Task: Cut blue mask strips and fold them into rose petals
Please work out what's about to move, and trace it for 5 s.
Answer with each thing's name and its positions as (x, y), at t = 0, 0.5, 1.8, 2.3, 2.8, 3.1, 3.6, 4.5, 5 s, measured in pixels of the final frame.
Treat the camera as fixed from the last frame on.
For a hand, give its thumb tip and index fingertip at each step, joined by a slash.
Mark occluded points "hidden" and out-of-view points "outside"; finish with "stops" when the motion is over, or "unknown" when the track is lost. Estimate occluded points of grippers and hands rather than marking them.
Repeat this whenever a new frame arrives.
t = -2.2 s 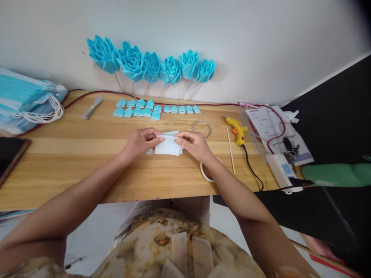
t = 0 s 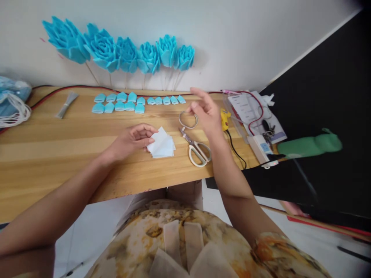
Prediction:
blue and white mask strip: (158, 141) (155, 140) (150, 117) (155, 121) (164, 136) (160, 138) (160, 133) (166, 127) (172, 126)
large blue mask rose on a stick: (68, 41) (68, 41) (68, 41) (68, 41) (68, 41) (68, 41) (68, 41) (68, 41) (81, 41)
left hand: (157, 141)/(157, 134) (157, 139)/(156, 134) (147, 124)/(146, 104) (156, 126)/(155, 107) (161, 142)/(158, 115) (158, 147)/(155, 119) (156, 138)/(153, 113) (116, 103)/(116, 93) (116, 87)/(119, 74)
right hand: (192, 102)/(188, 89) (196, 131)/(190, 127) (164, 126)/(157, 116) (164, 131)/(165, 130) (175, 147)/(175, 141) (172, 150)/(169, 144) (172, 139)/(176, 139) (167, 134)/(166, 131) (173, 132)/(173, 132)

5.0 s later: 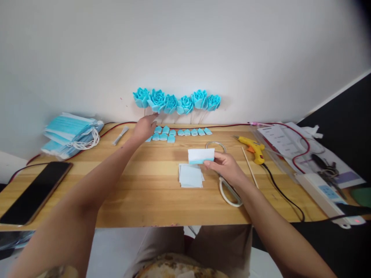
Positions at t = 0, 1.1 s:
large blue mask rose on a stick: (141, 97) (129, 97)
left hand: (155, 123)/(159, 113) (154, 124)/(156, 121)

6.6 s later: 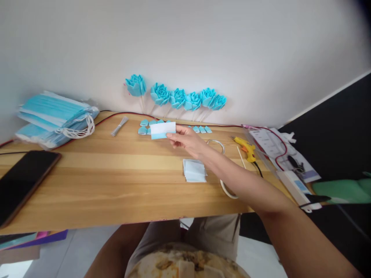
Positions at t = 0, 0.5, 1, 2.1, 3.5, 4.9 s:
blue and white mask strip: (163, 130) (183, 140) (198, 138) (194, 143) (191, 143) (194, 142)
right hand: (165, 135)/(166, 135) (187, 145)/(185, 145) (201, 143)/(199, 143) (199, 144)/(203, 149) (199, 150)/(194, 152) (196, 150)/(192, 138)

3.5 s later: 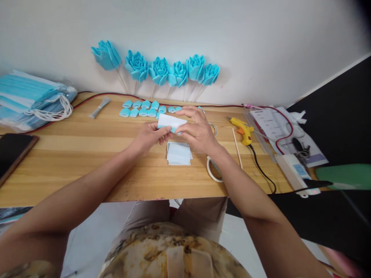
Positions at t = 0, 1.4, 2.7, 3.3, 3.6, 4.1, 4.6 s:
blue and white mask strip: (172, 124) (175, 121) (179, 130) (174, 135) (178, 133) (172, 121) (171, 121)
left hand: (173, 128)/(170, 135) (175, 128)/(170, 135) (177, 133)/(172, 141) (175, 130)/(170, 140) (176, 132)/(170, 143) (170, 123)/(168, 133) (172, 124)/(171, 132)
right hand: (180, 130)/(176, 133) (177, 131)/(174, 118) (176, 130)/(174, 125) (178, 131)/(176, 129) (177, 128)/(173, 118) (174, 131)/(179, 128) (177, 130)/(175, 132)

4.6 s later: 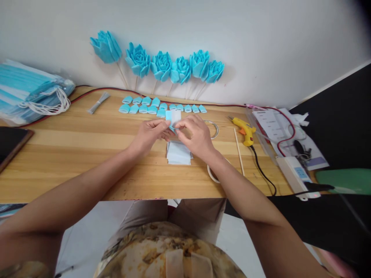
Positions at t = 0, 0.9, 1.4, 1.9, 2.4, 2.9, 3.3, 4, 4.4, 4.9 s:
left hand: (173, 122)/(172, 130) (174, 125)/(175, 120) (174, 123)/(174, 119) (172, 124)/(172, 118) (172, 125)/(173, 121) (175, 128)/(178, 117) (175, 129)/(174, 113) (173, 129)/(173, 112) (175, 125)/(172, 133) (174, 125)/(174, 131)
right hand: (178, 128)/(176, 130) (177, 129)/(175, 130) (178, 128)/(177, 129) (179, 130)/(171, 126) (178, 130)/(173, 131) (179, 127)/(180, 128) (179, 127)/(180, 120) (176, 130)/(175, 117) (176, 129)/(176, 115) (175, 130)/(174, 120)

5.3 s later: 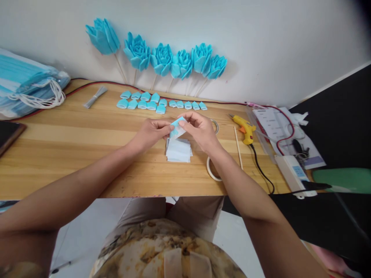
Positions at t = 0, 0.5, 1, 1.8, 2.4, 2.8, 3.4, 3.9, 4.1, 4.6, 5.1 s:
blue and white mask strip: (178, 127) (176, 129) (176, 129) (175, 126) (179, 122) (178, 123) (176, 121) stops
left hand: (176, 126)/(173, 134) (175, 124)/(172, 133) (177, 123)/(174, 131) (172, 120)/(171, 128) (175, 122)/(172, 128) (176, 122)/(172, 129) (176, 124)/(169, 132) (174, 122)/(166, 130) (177, 123)/(167, 131) (177, 125)/(168, 132) (179, 127)/(171, 133)
right hand: (179, 122)/(177, 119) (181, 127)/(177, 126) (180, 127)/(175, 126) (183, 118)/(178, 122) (178, 123)/(182, 130) (178, 124)/(185, 132) (183, 119)/(179, 120) (178, 128)/(175, 127) (177, 127)/(175, 127) (178, 125)/(177, 117) (177, 126)/(173, 115)

